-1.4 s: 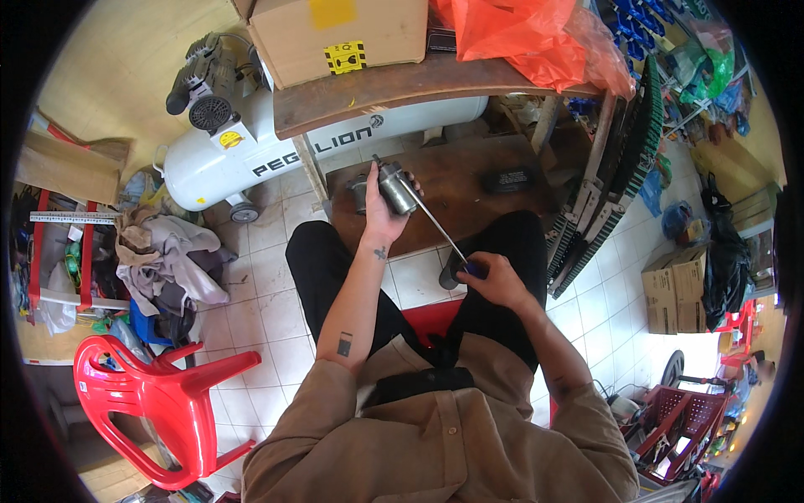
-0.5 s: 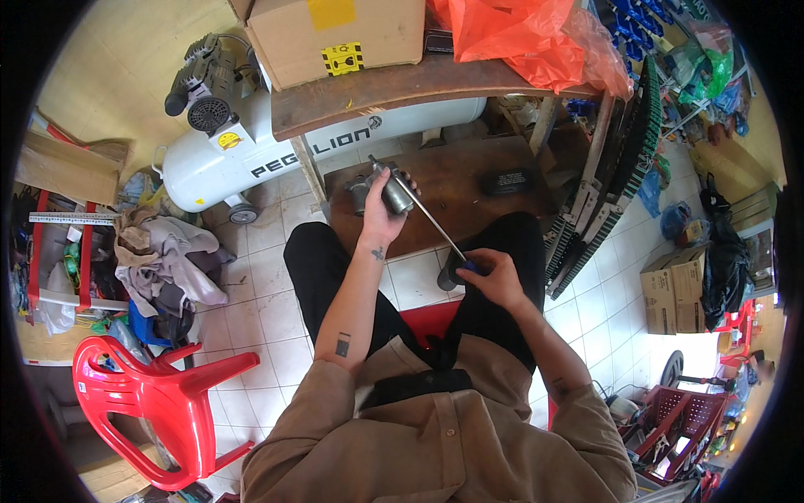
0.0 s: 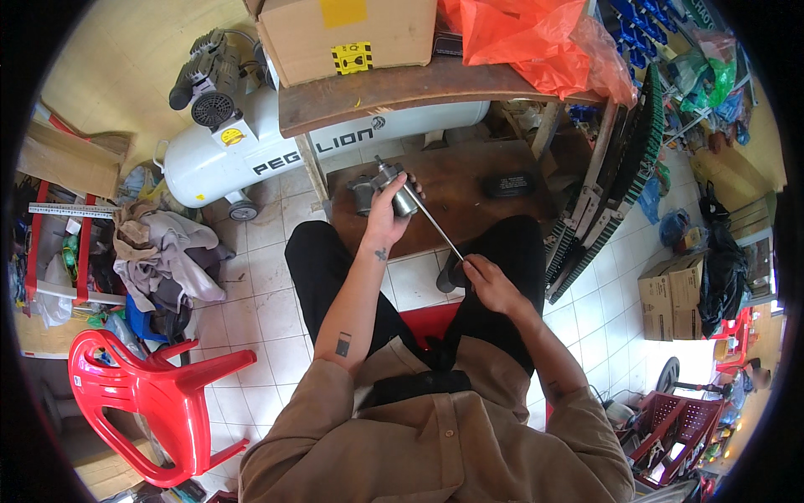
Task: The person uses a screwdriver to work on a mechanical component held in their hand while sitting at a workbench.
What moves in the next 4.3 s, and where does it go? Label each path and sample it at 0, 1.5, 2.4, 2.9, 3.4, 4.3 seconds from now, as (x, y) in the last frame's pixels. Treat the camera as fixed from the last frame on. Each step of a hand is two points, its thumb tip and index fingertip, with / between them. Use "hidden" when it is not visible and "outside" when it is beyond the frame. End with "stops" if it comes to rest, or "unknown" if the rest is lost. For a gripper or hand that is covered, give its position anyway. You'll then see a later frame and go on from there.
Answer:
long screwdriver with blue handle: (446, 239) (442, 240) (454, 214) (464, 174) (465, 183) (462, 183)
right hand: (463, 272)/(466, 264) (456, 279)/(466, 268) (482, 234)/(479, 234) (467, 195)/(474, 194) (468, 201)/(476, 196) (404, 183)/(410, 176)

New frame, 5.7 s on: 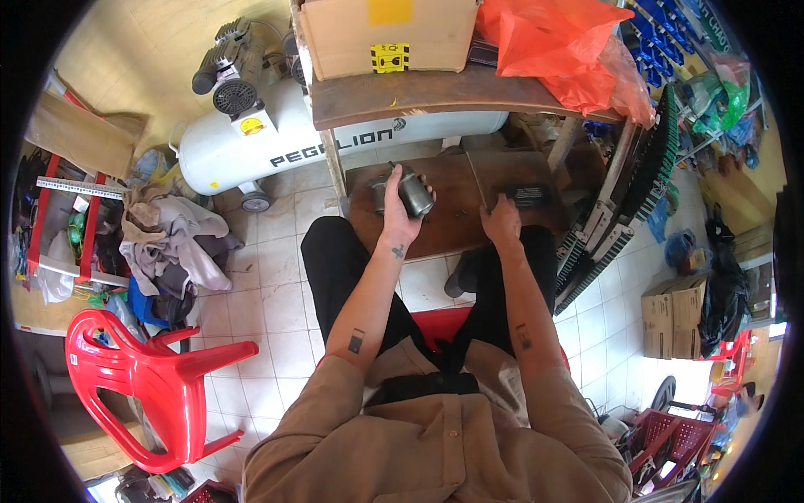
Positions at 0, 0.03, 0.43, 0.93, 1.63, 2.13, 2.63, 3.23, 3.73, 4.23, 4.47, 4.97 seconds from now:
long screwdriver with blue handle: (480, 191) (480, 191) (481, 192) (468, 229) (456, 242) (458, 242) (463, 240) (472, 237) (473, 239) (473, 242) (473, 242) (465, 244)
cylindrical metal starter motor: (413, 192) (414, 193) (429, 199) (417, 190) (416, 190) (417, 190) (416, 189) (420, 190) (422, 192) (426, 193) stops
left hand: (394, 169)/(415, 175) (394, 168)/(416, 176) (412, 168)/(436, 180) (400, 168)/(419, 173) (397, 166)/(420, 173) (399, 166)/(419, 173) (401, 165)/(421, 172) (409, 167)/(418, 172) (411, 167)/(422, 173) (412, 170)/(432, 176) stops
right hand: (481, 209)/(498, 199) (480, 213)/(497, 202) (483, 215)/(495, 211) (491, 263)/(486, 267) (475, 273)/(469, 277) (475, 271)/(469, 273) (490, 269)/(477, 280) (485, 268)/(493, 266) (488, 269)/(498, 268) (484, 276)/(493, 269) (478, 276)/(489, 266) (469, 283)/(485, 274)

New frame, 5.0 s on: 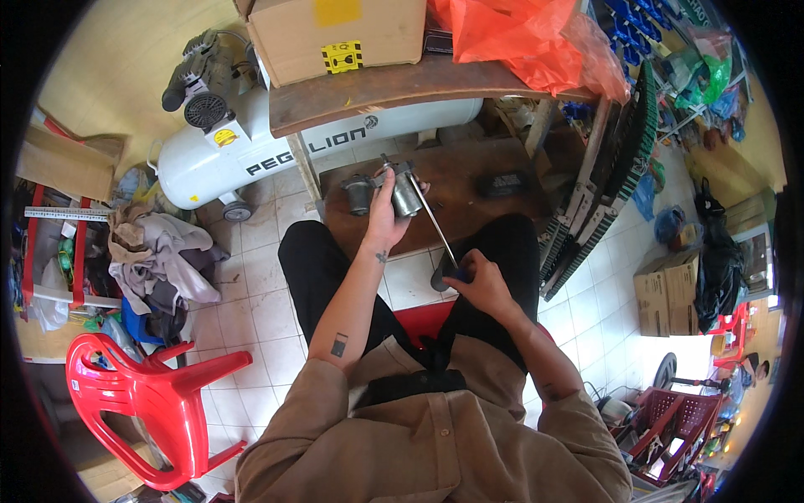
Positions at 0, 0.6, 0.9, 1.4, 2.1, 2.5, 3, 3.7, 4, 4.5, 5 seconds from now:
cylindrical metal starter motor: (402, 191) (380, 182) (386, 190) (398, 204) (402, 192) (405, 193) (398, 189) stops
left hand: (387, 169)/(408, 172) (389, 182)/(376, 157) (378, 162)/(387, 164) (406, 196)/(405, 180) (392, 179)/(407, 174) (398, 186)/(412, 174) (391, 184)/(405, 171) (390, 185)/(397, 170) (395, 187)/(403, 171) (382, 174)/(396, 171) (387, 180)/(402, 171)
right hand: (451, 276)/(467, 265) (437, 268)/(446, 260) (434, 264)/(445, 255) (447, 276)/(451, 256) (463, 275)/(461, 267) (453, 276)/(460, 278) (461, 275)/(465, 262) (463, 275)/(467, 263) (454, 277)/(466, 267) (460, 274)/(465, 266) (458, 272)/(466, 267)

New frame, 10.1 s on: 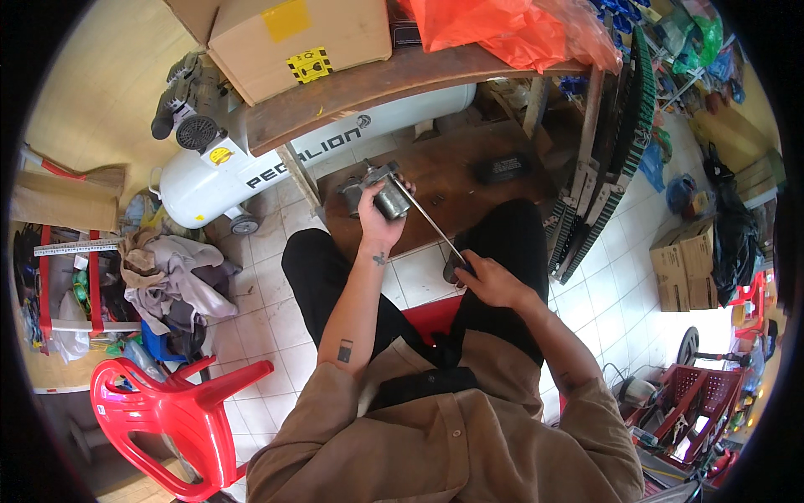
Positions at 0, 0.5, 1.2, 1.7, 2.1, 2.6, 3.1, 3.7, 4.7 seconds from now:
long screwdriver with blue handle: (442, 234) (443, 233) (443, 234) (444, 236) (440, 236) (454, 226) (406, 161) (407, 162) (440, 176)
cylindrical metal starter motor: (387, 194) (388, 193) (393, 195) (392, 192) (393, 193) (387, 191) (401, 199) (405, 200) (381, 201)
left hand: (380, 183)/(389, 174) (382, 184)/(389, 173) (386, 185)/(397, 174) (387, 183)/(393, 174) (394, 176)/(395, 175) (387, 175)/(387, 174) (407, 181)/(408, 180) (390, 180)/(408, 179) (354, 189)/(374, 184)
right hand: (457, 272)/(467, 276) (457, 272)/(468, 264) (450, 279)/(462, 269) (459, 280)/(464, 271) (448, 279)/(464, 270) (457, 269)/(465, 268) (416, 196)/(427, 190) (417, 189)/(430, 187) (449, 195)/(456, 188)

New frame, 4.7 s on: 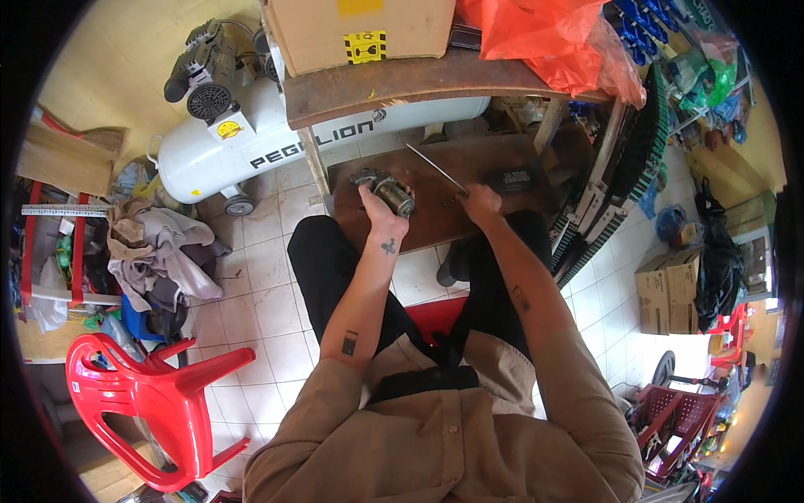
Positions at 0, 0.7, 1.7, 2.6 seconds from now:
long screwdriver with blue handle: (450, 179) (464, 159) (481, 198) (468, 184)
cylindrical metal starter motor: (393, 196) (399, 194) (430, 155) (441, 159)
left hand: (368, 180)/(388, 177) (377, 176)/(396, 177) (434, 171)/(434, 143) (439, 173)/(454, 156)
right hand: (457, 198)/(464, 193) (468, 189)/(475, 180) (473, 210)/(473, 202) (460, 203)/(467, 197)

